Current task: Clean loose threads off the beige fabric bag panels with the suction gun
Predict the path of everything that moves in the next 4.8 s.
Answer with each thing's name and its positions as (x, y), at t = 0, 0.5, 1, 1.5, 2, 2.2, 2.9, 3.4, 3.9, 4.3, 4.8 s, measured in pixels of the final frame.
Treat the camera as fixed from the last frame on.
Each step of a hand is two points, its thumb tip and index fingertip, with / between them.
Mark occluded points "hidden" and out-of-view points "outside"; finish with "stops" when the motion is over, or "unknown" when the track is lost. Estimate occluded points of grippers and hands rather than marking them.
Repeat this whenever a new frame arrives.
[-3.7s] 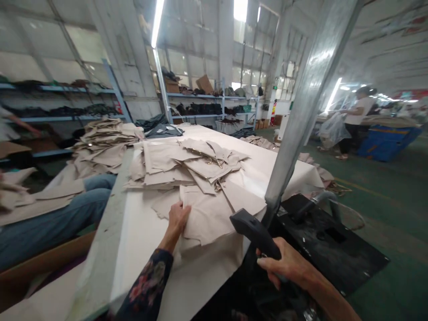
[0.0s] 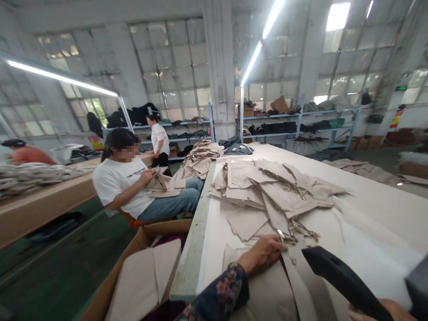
black suction gun: hidden outside (326, 309) outside outside (311, 315) (282, 295) (290, 295) (329, 280) (373, 318) outside
beige fabric bag panel: (278, 285) (264, 302) (255, 302) (257, 295) (254, 265) (251, 282) (260, 290) (262, 294) (231, 229) (239, 173) (239, 173)
beige fabric bag panel: hidden hidden hidden hidden hidden hidden hidden hidden hidden (277, 228) (255, 242)
left hand: (278, 251)/(286, 253) (278, 254)/(278, 257) (279, 262)/(281, 267) (282, 255)/(286, 261) (237, 222)/(231, 228) (236, 234)/(229, 243) (240, 256)/(235, 266) (241, 258)/(236, 266) (215, 194)/(212, 203) (275, 216)/(275, 224) (268, 288)/(283, 288)

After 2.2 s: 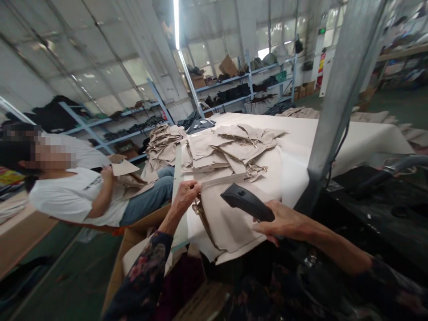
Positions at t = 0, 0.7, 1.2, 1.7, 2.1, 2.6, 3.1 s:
black suction gun: (248, 202) (232, 202) (238, 200) (254, 179) (277, 188) (283, 211) (260, 194)
beige fabric bag panel: (234, 218) (240, 220) (243, 221) (210, 192) (202, 145) stops
beige fabric bag panel: hidden hidden hidden hidden (227, 167) (222, 188) (220, 187)
left hand: (201, 186)/(198, 194) (207, 197)/(207, 205) (210, 199)/(209, 206) (175, 164)/(174, 171) (223, 160)/(225, 166) (237, 210)/(245, 206) (237, 211)/(245, 206)
right hand: (253, 228)/(258, 228) (236, 223)/(245, 224) (243, 221)/(250, 221) (255, 199)/(262, 202) (279, 210)/(281, 213) (289, 232)/(293, 234) (262, 209)/(269, 212)

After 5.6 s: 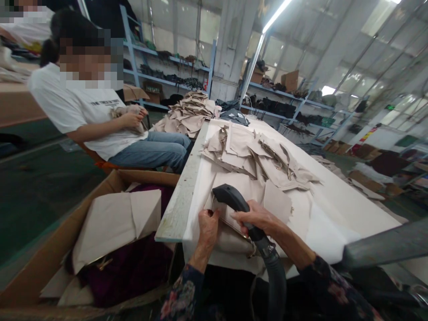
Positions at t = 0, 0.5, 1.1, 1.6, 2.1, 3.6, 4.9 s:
black suction gun: (232, 199) (231, 198) (230, 210) (239, 207) (238, 208) (243, 210) (250, 192)
beige fabric bag panel: (253, 210) (252, 206) (252, 209) (254, 206) (255, 207) hidden (249, 220)
left hand: (222, 207)/(216, 217) (223, 208)/(223, 210) (223, 209)/(223, 206) (222, 208)/(218, 214) (225, 210)/(222, 209) unknown
right hand: (230, 217)/(239, 225) (229, 218)/(239, 226) (228, 229)/(238, 238) (239, 229)/(246, 236) (239, 229)/(246, 236) (250, 233)/(257, 232) (246, 212)/(255, 217)

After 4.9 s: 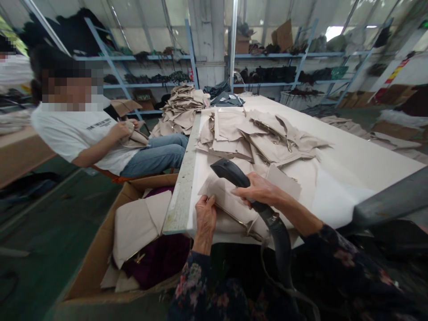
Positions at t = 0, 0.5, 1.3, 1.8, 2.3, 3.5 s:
black suction gun: (233, 174) (228, 173) (307, 226) (310, 225) (312, 205) (287, 192)
beige fabric bag panel: (244, 201) (253, 194) (260, 206) (259, 210) (265, 221) (265, 223)
left hand: (217, 195)/(214, 195) (221, 193)/(219, 196) (255, 197)/(263, 187) (258, 201)/(265, 193) (255, 180)/(253, 191) (254, 188)/(261, 192)
right hand: (231, 194)/(241, 197) (228, 192)/(236, 195) (309, 259)/(314, 263) (310, 256)/(316, 262) (309, 236)/(309, 238) (281, 219)/(288, 225)

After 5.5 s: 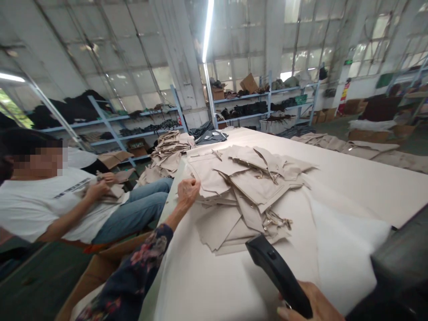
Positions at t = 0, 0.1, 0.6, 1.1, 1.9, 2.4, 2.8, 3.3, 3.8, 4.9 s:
black suction gun: hidden (285, 283) outside outside outside outside outside outside outside (185, 288)
beige fabric bag panel: (209, 174) (205, 193) (187, 315) (178, 318) (181, 316) outside (183, 317) outside outside outside
left hand: (200, 184)/(196, 192) (207, 216)/(200, 231) outside outside outside outside outside outside outside (157, 292)/(160, 305)

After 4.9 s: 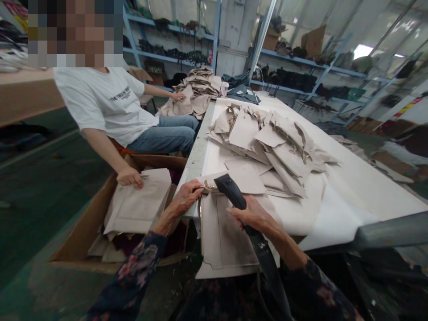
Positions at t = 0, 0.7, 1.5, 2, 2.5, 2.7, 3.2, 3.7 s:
black suction gun: (232, 193) (231, 199) (247, 210) (277, 215) (269, 206) (255, 209) (255, 207) (263, 197)
beige fabric bag panel: (231, 225) (228, 226) (232, 231) (241, 232) (243, 234) (241, 236) (242, 233) (241, 233)
left hand: (204, 189)/(204, 197) (199, 187)/(201, 189) (199, 189)/(197, 198) (212, 199)/(209, 200) (224, 191)/(218, 198) (224, 199)/(219, 196) (222, 199)/(221, 191) (221, 198)/(221, 190)
right hand: (230, 210)/(238, 217) (229, 217)/(237, 224) (247, 231)/(253, 236) (275, 238)/(276, 241) (265, 224)/(270, 229) (253, 227)/(259, 231) (255, 230)/(258, 231) (260, 214)/(268, 222)

